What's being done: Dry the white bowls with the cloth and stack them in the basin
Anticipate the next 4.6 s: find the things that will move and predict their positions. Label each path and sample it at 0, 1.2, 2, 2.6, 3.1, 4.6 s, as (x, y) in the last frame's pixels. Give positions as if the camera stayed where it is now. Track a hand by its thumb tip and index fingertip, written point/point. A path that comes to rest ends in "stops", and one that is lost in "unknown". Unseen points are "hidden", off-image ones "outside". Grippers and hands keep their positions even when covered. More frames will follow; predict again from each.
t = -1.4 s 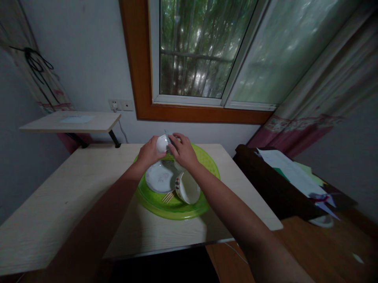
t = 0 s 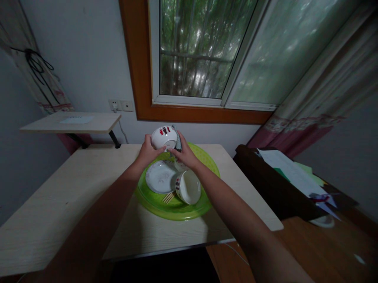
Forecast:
gray-blue cloth: (178, 142) (161, 137) (176, 139) (169, 131) (178, 140) (175, 132)
right hand: (169, 149)/(176, 130) (161, 157)/(158, 141) (175, 143)/(175, 130) (168, 147)/(167, 132) (172, 144)/(177, 129) (173, 143)/(173, 129)

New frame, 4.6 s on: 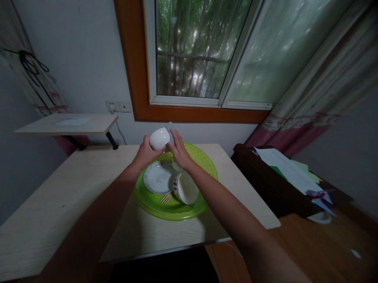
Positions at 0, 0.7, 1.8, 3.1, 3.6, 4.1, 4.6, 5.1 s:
gray-blue cloth: (171, 132) (160, 138) (175, 140) (174, 142) (160, 137) (172, 149) (177, 140) (170, 137)
right hand: (169, 144)/(170, 129) (158, 154)/(154, 140) (169, 146)/(172, 131) (173, 142)/(175, 130) (159, 152)/(156, 138) (169, 144)/(175, 130) (168, 144)/(174, 128) (167, 149)/(167, 133)

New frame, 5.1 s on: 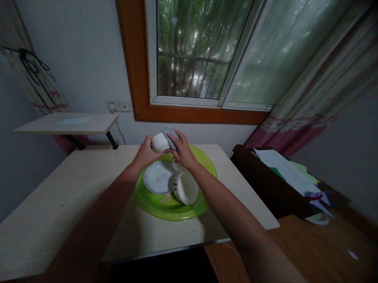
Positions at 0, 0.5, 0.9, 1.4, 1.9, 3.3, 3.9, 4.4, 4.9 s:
gray-blue cloth: (170, 137) (159, 137) (171, 149) (164, 137) (169, 135) (174, 140) (174, 139) (169, 134) (176, 141)
right hand: (167, 149)/(167, 134) (159, 154)/(154, 140) (171, 143)/(174, 130) (162, 152)/(159, 138) (170, 150)/(167, 133) (168, 148)/(171, 132) (171, 146)/(171, 132) (167, 149)/(166, 134) (171, 144)/(173, 130)

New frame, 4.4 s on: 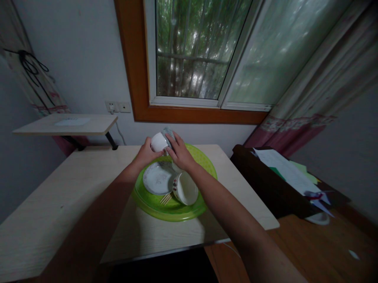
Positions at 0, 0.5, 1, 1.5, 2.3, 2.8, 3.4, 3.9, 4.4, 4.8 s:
gray-blue cloth: (168, 134) (175, 141) (176, 141) (164, 140) (173, 148) (165, 135) (176, 141) (170, 137) (162, 138) (173, 149)
right hand: (167, 149)/(165, 135) (171, 144)/(173, 131) (168, 148)/(174, 131) (164, 155)/(159, 140) (175, 142)/(173, 131) (163, 150)/(162, 135) (169, 146)/(175, 130) (168, 150)/(168, 134) (161, 153)/(158, 138) (176, 140)/(176, 131)

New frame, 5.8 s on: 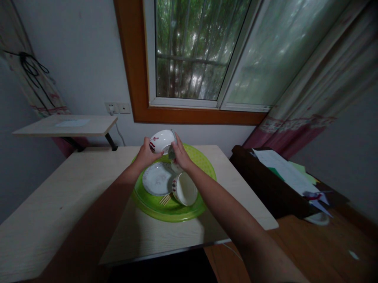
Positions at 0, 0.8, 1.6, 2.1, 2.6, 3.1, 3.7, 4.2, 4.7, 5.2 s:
gray-blue cloth: (172, 151) (172, 137) (162, 138) (175, 144) (173, 142) (158, 142) (161, 140) (171, 138) (175, 145) (174, 143)
right hand: (173, 143)/(175, 132) (170, 145)/(171, 132) (162, 152)/(158, 141) (168, 148)/(175, 132) (168, 151)/(170, 135) (159, 157)/(155, 143) (160, 154)/(157, 140) (168, 146)/(169, 133) (166, 148)/(174, 134) (167, 149)/(172, 133)

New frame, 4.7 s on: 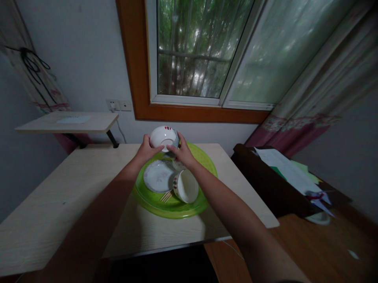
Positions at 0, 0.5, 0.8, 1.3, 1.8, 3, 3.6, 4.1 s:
white bowl with red and black pattern: (163, 138) (163, 140) (161, 142) (163, 139) (160, 146) (162, 142) (164, 138) (164, 141)
gray-blue cloth: (177, 142) (176, 140) (168, 135) (176, 139) (164, 138) (170, 134) (178, 142) (176, 139)
left hand: (163, 147)/(153, 140) (165, 150)/(157, 138) (166, 152)/(156, 143) (166, 149)/(155, 142) (165, 154)/(158, 144) (166, 152)/(157, 143) (164, 148)/(155, 139) (165, 153)/(158, 142)
right hand: (167, 146)/(176, 131) (169, 147)/(174, 130) (163, 152)/(163, 134) (173, 141)/(175, 129) (161, 152)/(158, 137) (169, 144)/(166, 132) (170, 145)/(179, 129) (168, 149)/(173, 130)

